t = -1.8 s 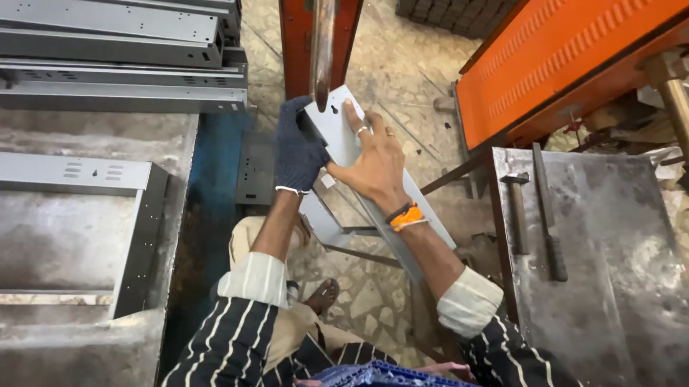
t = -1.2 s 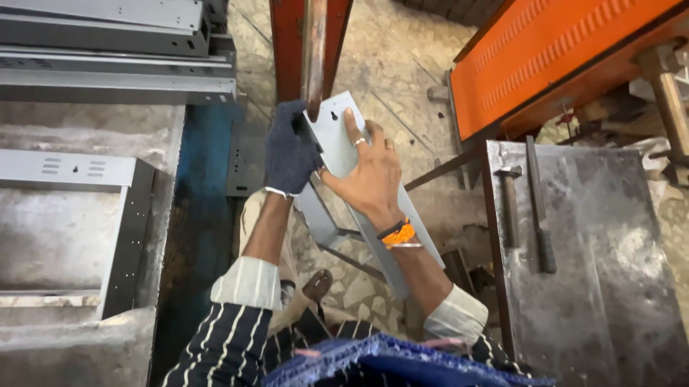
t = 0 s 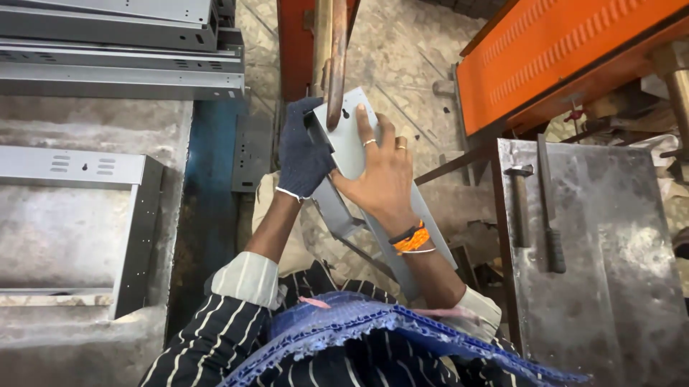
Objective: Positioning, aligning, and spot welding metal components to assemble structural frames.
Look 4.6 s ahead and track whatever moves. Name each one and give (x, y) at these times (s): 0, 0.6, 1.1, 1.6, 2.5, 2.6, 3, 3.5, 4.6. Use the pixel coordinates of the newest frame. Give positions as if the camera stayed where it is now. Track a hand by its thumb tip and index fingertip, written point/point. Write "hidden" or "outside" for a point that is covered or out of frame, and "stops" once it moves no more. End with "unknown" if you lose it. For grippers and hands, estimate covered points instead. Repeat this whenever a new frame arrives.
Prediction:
right hand: (336, 174)/(363, 105) (337, 174)/(385, 103) (341, 172)/(383, 104) (341, 175)/(384, 103) (342, 176)/(387, 105) (342, 176)/(387, 104) (342, 171)/(383, 102) (343, 168)/(386, 96) (347, 172)/(387, 102)

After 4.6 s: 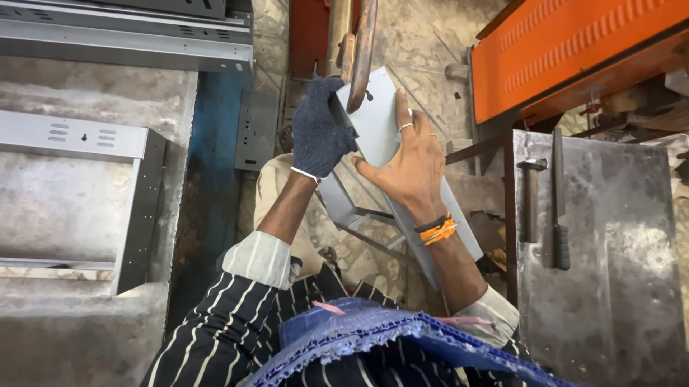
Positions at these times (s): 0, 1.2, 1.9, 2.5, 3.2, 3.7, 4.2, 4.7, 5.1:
grey sheet-metal frame: (393, 187) (397, 185) (415, 168) (417, 169) (380, 196) (396, 227) (434, 253) (441, 248) (410, 244)
left hand: (356, 130)/(339, 86) (356, 105)/(334, 79) (370, 140)/(338, 97) (364, 148)/(335, 101) (355, 151)/(341, 104) (352, 188)/(339, 136) (345, 208)/(348, 184) (317, 186)/(314, 199) (354, 196)/(354, 198)
right hand: (359, 162)/(408, 89) (352, 159)/(406, 85) (368, 158)/(405, 84) (366, 160)/(402, 86) (350, 175)/(422, 125) (351, 205)/(420, 160) (394, 239)/(446, 189) (471, 291)/(519, 210) (532, 260)/(592, 204)

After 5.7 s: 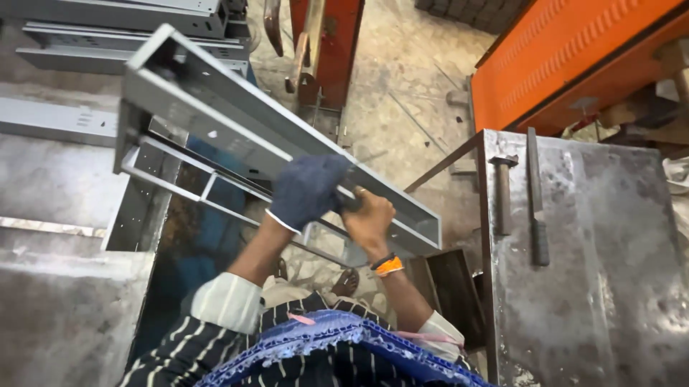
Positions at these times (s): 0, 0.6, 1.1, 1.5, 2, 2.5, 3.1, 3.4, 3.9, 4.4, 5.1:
grey sheet-metal frame: (274, 167) (307, 193) (273, 202) (216, 190) (213, 153) (221, 119) (217, 111) (199, 117) (207, 111) (211, 120) (213, 118)
small flat metal strip: hidden (220, 91) (261, 119) (241, 107) (207, 65) (208, 21) (213, 33) (219, 71) (288, 104) (296, 64) (286, 52)
left hand: (338, 182)/(341, 166) (205, 99)/(214, 109) (248, 128)/(257, 149) (228, 115)/(235, 138) (197, 76)/(211, 99) (198, 31)/(212, 56) (206, 39)/(220, 55) (204, 86)/(211, 84) (213, 63)/(207, 32) (234, 62)/(224, 42) (237, 60)/(229, 42)
right hand: (340, 203)/(351, 190) (368, 225)/(386, 216) (361, 219)/(367, 206) (307, 166)/(312, 155) (250, 147)/(286, 89) (246, 102)/(286, 45) (246, 99)/(282, 44) (240, 107)/(259, 90) (281, 94)/(282, 95) (295, 65)/(294, 59) (286, 50)/(277, 43)

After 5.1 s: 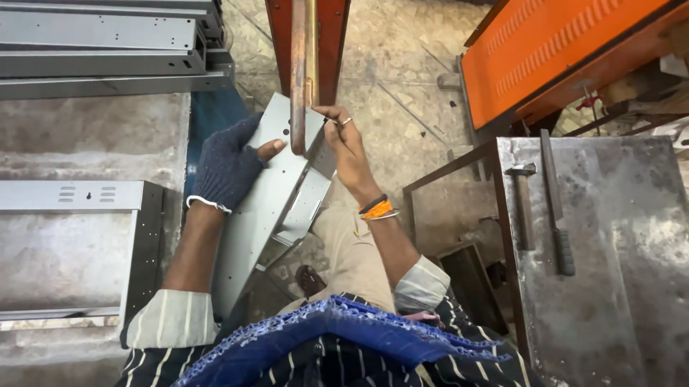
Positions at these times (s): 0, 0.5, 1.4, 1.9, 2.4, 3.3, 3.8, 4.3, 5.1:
left hand: (285, 144)/(268, 119) (283, 139)/(271, 124) (283, 145)/(269, 132) (279, 148)/(262, 130) (280, 145)/(270, 126) (280, 153)/(266, 134) (282, 153)/(268, 135) (280, 152)/(270, 129) (279, 152)/(268, 134)
right hand: (330, 119)/(317, 110) (322, 123)/(315, 111) (322, 133)/(317, 122) (288, 172)/(314, 123) (293, 162)/(317, 118) (302, 168)/(316, 121) (318, 138)/(313, 126) stops

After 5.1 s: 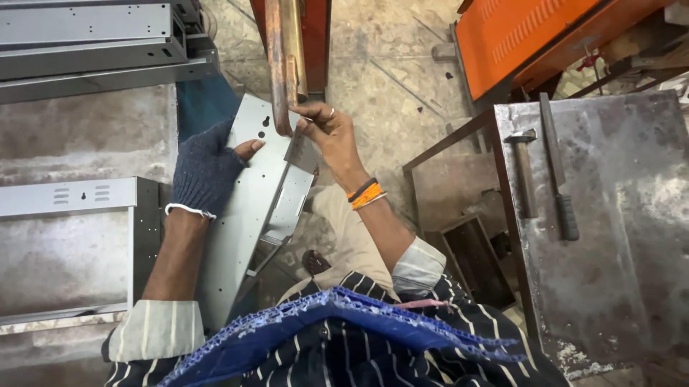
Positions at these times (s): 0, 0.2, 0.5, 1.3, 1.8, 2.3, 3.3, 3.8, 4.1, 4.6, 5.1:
grey sheet-metal frame: (248, 206) (246, 207) (244, 208) (244, 209) (245, 207) (249, 206) (195, 183) (201, 184) (210, 210) (260, 268) (371, 271)
small flat metal strip: (305, 117) (305, 120) (306, 121) (307, 119) (309, 122) (310, 121) hidden hidden (315, 148) (375, 165) (446, 203)
left hand: (261, 143)/(249, 125) (260, 144)/(245, 123) (260, 146)/(247, 123) (261, 144)/(247, 121) (260, 147)/(248, 123) (261, 141)/(250, 125) (241, 110)/(221, 93) (243, 109)/(224, 118) (240, 119)/(232, 144) (291, 181)/(289, 178) (448, 220)/(432, 225)
right hand: (299, 122)/(295, 111) (296, 149)/(295, 112) (273, 155)/(297, 111) (275, 155)/(296, 111) (275, 159)/(298, 115) (277, 157)/(298, 113) (277, 188)/(297, 129) (301, 182)/(301, 124) (308, 155)/(307, 130) (393, 172)/(392, 167) (480, 260)/(469, 237)

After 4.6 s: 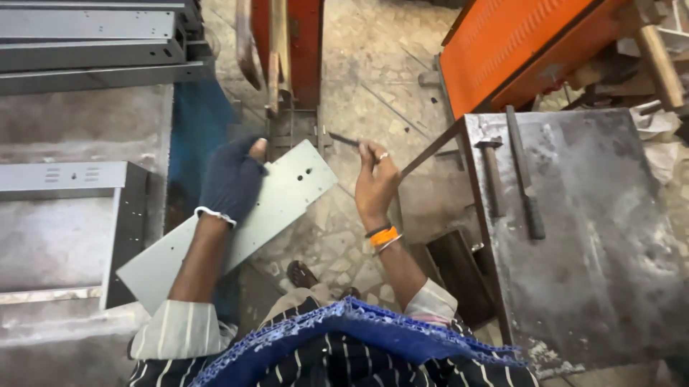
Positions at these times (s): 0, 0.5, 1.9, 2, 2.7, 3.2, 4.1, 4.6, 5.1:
grey sheet-metal frame: (228, 226) (325, 229) (618, 239) (619, 234) (644, 208) (644, 195) stops
grey sheet-metal frame: (60, 234) (60, 234) (60, 234) (60, 234) (60, 234) (60, 234) (60, 234) (43, 229) (97, 227)
small flat metal strip: (346, 141) (409, 175) (579, 159) (589, 163) (583, 158) (524, 142) (213, 191) hidden hidden
left hand: (263, 143)/(263, 145) (409, 189)/(396, 197) (584, 171)/(553, 188) (593, 173)/(560, 190) (585, 170)/(559, 184) (524, 150)/(525, 154) (219, 196)/(211, 196) (155, 221)/(143, 226) (238, 210)/(233, 210)
right hand: (362, 148)/(362, 143) (446, 242)/(435, 219) (655, 163)/(682, 183) (650, 159)/(674, 177) (655, 158)/outside (629, 138)/(661, 122) (315, 195)/(314, 165) (305, 215)/(302, 182) (313, 200)/(309, 183)

